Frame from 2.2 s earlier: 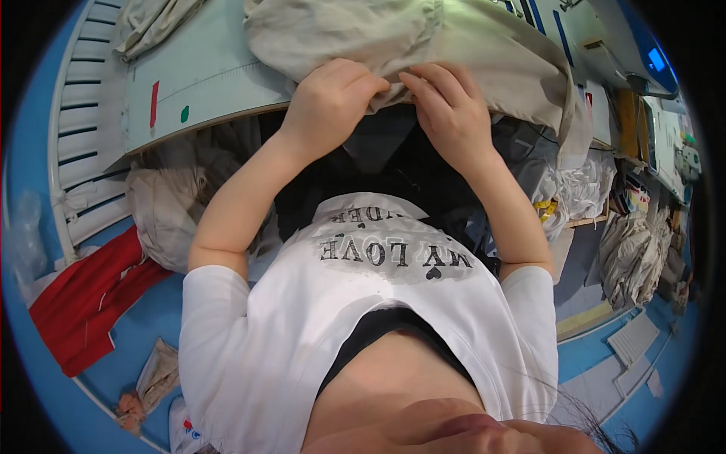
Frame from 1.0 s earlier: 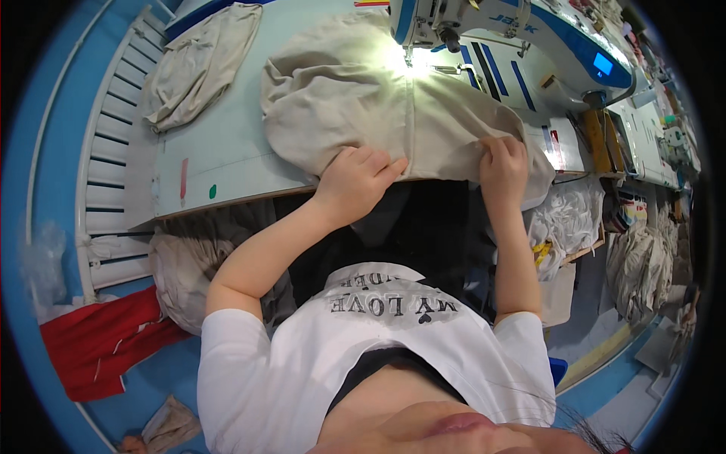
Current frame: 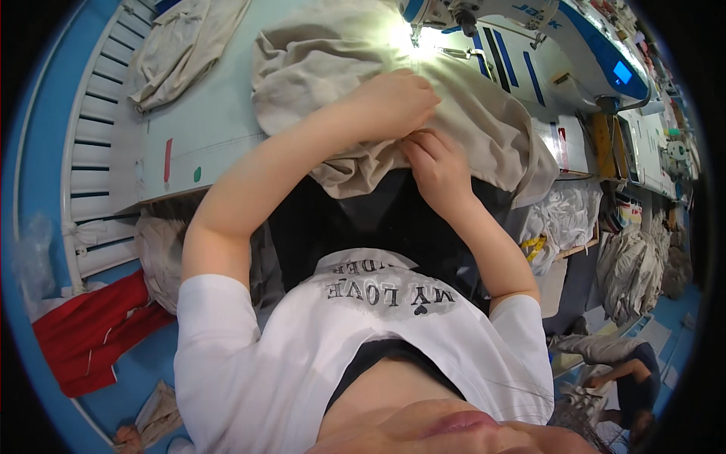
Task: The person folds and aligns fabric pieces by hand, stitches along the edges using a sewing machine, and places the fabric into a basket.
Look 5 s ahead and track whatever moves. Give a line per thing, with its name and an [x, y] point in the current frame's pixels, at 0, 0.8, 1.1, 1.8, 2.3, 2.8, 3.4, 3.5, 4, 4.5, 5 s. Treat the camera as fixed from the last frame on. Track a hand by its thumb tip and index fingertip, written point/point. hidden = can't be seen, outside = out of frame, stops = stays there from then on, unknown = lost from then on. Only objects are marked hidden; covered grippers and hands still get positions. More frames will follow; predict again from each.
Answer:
beige fabric garment: [391, 96] [403, 124] [406, 124] [403, 113] [406, 111] [404, 98] [403, 87] [403, 83] [418, 71] [393, 58] [413, 62]
left hand: [426, 119]/[430, 109] [418, 111]/[434, 87] [395, 123]/[423, 100] [393, 129]/[421, 105] [394, 119]/[421, 96] [403, 104]/[421, 78] [394, 104]/[419, 87] [396, 99]/[420, 84] [395, 83]/[413, 69] [375, 101]/[382, 83] [374, 104]/[398, 86]
right hand: [412, 159]/[407, 147] [431, 168]/[423, 155] [425, 170]/[421, 156] [428, 174]/[421, 155] [431, 165]/[422, 145] [432, 144]/[424, 128] [430, 126]/[423, 111] [430, 122]/[422, 107] [432, 104]/[427, 94] [405, 102]/[415, 98] [429, 110]/[426, 95]

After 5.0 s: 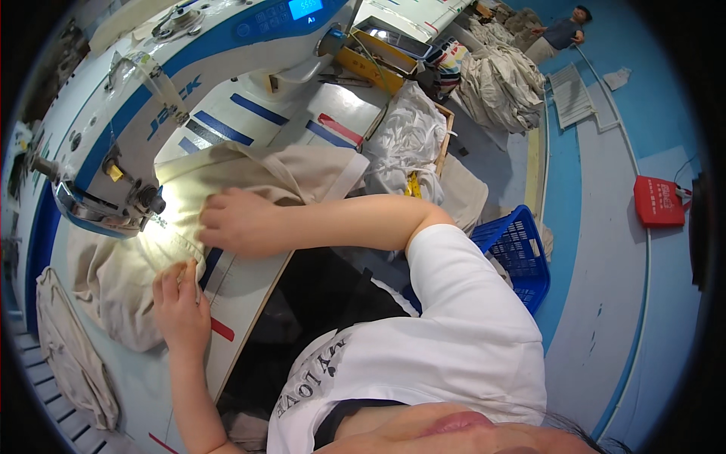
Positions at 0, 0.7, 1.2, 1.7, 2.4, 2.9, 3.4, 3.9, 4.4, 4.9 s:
beige fabric garment: [176, 233] [165, 253] [181, 261] [292, 250] [153, 273] [144, 264] [135, 278] [119, 300] [121, 308] [123, 309]
left hand: [194, 291]/[189, 262] [196, 289]/[193, 255] [190, 291]/[191, 253] [177, 289]/[178, 253] [202, 291]/[201, 256] [195, 277]/[192, 247] [186, 272]/[184, 240] [170, 256]/[166, 235] [166, 252]/[164, 242] [167, 252]/[166, 244]
right hand: [224, 249]/[209, 243] [285, 169]/[266, 155] [251, 170]/[242, 159] [198, 257]/[194, 253] [229, 242]/[206, 246] [218, 227]/[198, 232] [208, 224]/[185, 230] [208, 214]/[183, 224] [204, 209]/[182, 218] [207, 181]/[187, 180]

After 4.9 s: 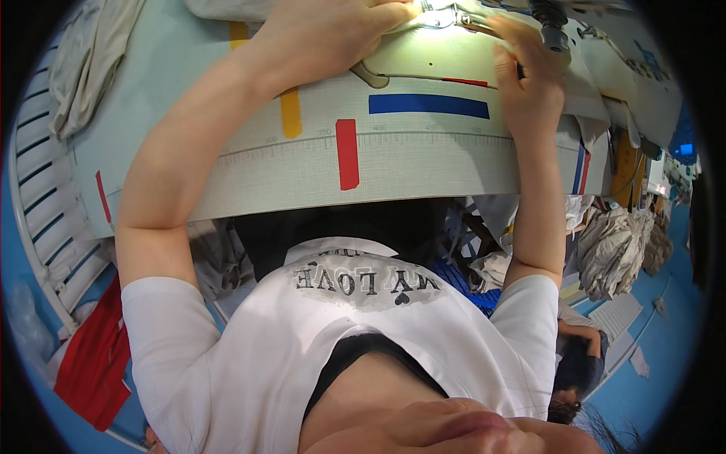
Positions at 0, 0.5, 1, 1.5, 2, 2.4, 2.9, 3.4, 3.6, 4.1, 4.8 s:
beige fabric garment: [250, 8] outside [218, 35] [442, 281] [457, 333] [486, 361] hidden hidden hidden hidden hidden
beige fabric garment: [91, 62] [91, 62] [91, 62] [91, 62] [91, 62] [91, 62] [91, 62] [84, 48] [57, 71] [141, 88] [177, 179]
left hand: [391, 27]/[396, 19] outside [185, 115]/[179, 86] [230, 291]/[257, 230] [228, 154]/[252, 127] [198, 134]/[200, 109] [148, 129]/[148, 122] [80, 69]/[78, 66] [77, 61]/[76, 49] [184, 118]/[178, 99] [222, 189]/[222, 176]
right hand: [500, 46]/[494, 22] [550, 45]/[559, 28] [354, 153]/[373, 81] [473, 282]/[487, 260] [436, 326]/[434, 330] [398, 220]/[399, 209] [239, 62]/[241, 59] [242, 58]/[244, 55] [251, 35]/[251, 29] [266, 37]/[265, 16] [239, 62]/[231, 40]

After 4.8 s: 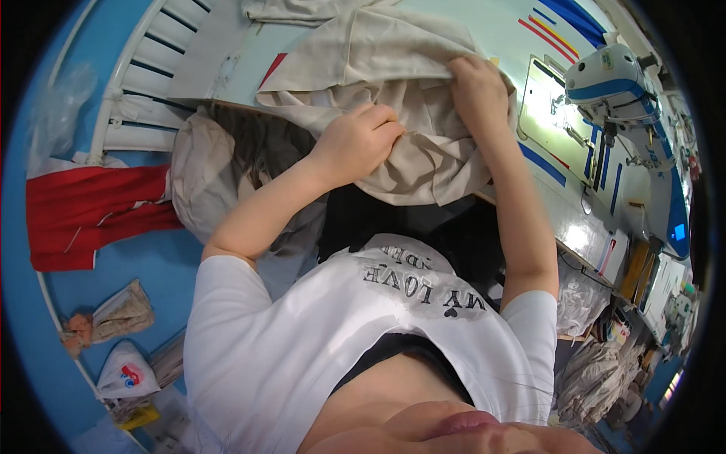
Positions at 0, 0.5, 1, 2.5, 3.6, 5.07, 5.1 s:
beige fabric garment: [391, 100] [399, 104] [423, 146] [417, 79] [433, 80] [405, 111] [412, 114]
left hand: [389, 138]/[400, 128] [403, 68]/[397, 48] outside [456, 150]/[466, 137] [325, 58]/[322, 49] outside outside
right hand: [446, 75]/[450, 61] [480, 42]/[465, 36] [506, 80]/[508, 78] [540, 124]/[543, 105] [606, 120]/[609, 109] [470, 179]/[470, 134] [476, 180]/[478, 137]

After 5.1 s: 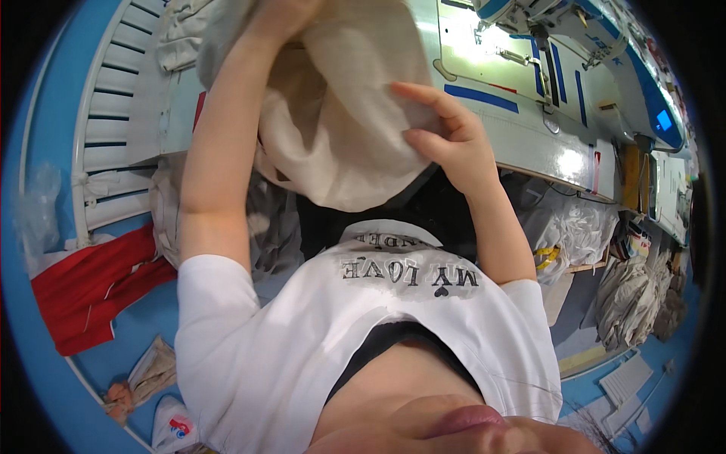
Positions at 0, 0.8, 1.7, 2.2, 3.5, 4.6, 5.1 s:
beige fabric garment: [335, 100] [365, 102] [372, 96] [389, 99] [348, 108] [360, 97] [380, 94]
left hand: outside [419, 76]/[425, 30] [446, 53]/[450, 50] [448, 57]/[453, 51] [400, 34]/[409, 37] [439, 53]/[438, 42] [461, 45]/[455, 38]
right hand: [416, 141]/[401, 98] [443, 104]/[443, 80] [449, 107]/[452, 82] [455, 104]/[453, 85] [406, 83]/[408, 82] [443, 128]/[441, 89] [466, 108]/[460, 77]

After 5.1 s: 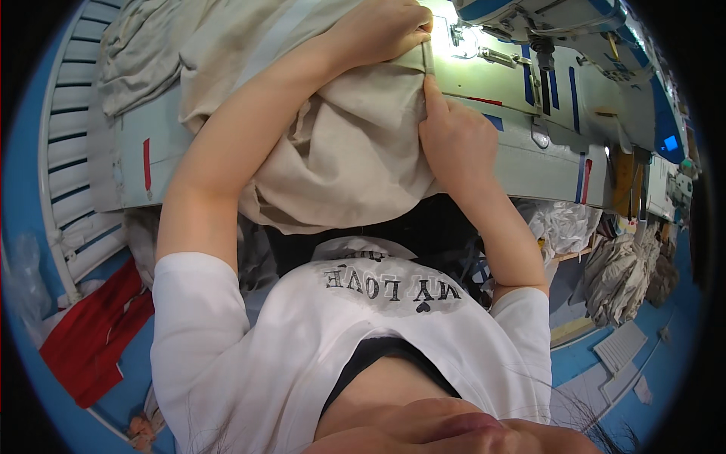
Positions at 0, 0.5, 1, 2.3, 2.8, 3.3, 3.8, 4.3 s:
beige fabric garment: [329, 113] [353, 107] [355, 104] [351, 147] [331, 152] [331, 153] [340, 157] [345, 144]
left hand: [424, 37]/[416, 29] [435, 12]/[451, 6] [437, 11]/[455, 7] [344, 127]/[356, 93] [392, 235]/[397, 212] [387, 223]/[385, 194] [396, 230]/[407, 204] [407, 237]/[418, 223]
right hand: [434, 117]/[425, 80] [456, 92]/[449, 58] [456, 82]/[456, 56] [375, 209]/[366, 210] [382, 235]/[392, 241] [386, 242]/[391, 242] [431, 206]/[429, 194] [435, 203]/[430, 192]

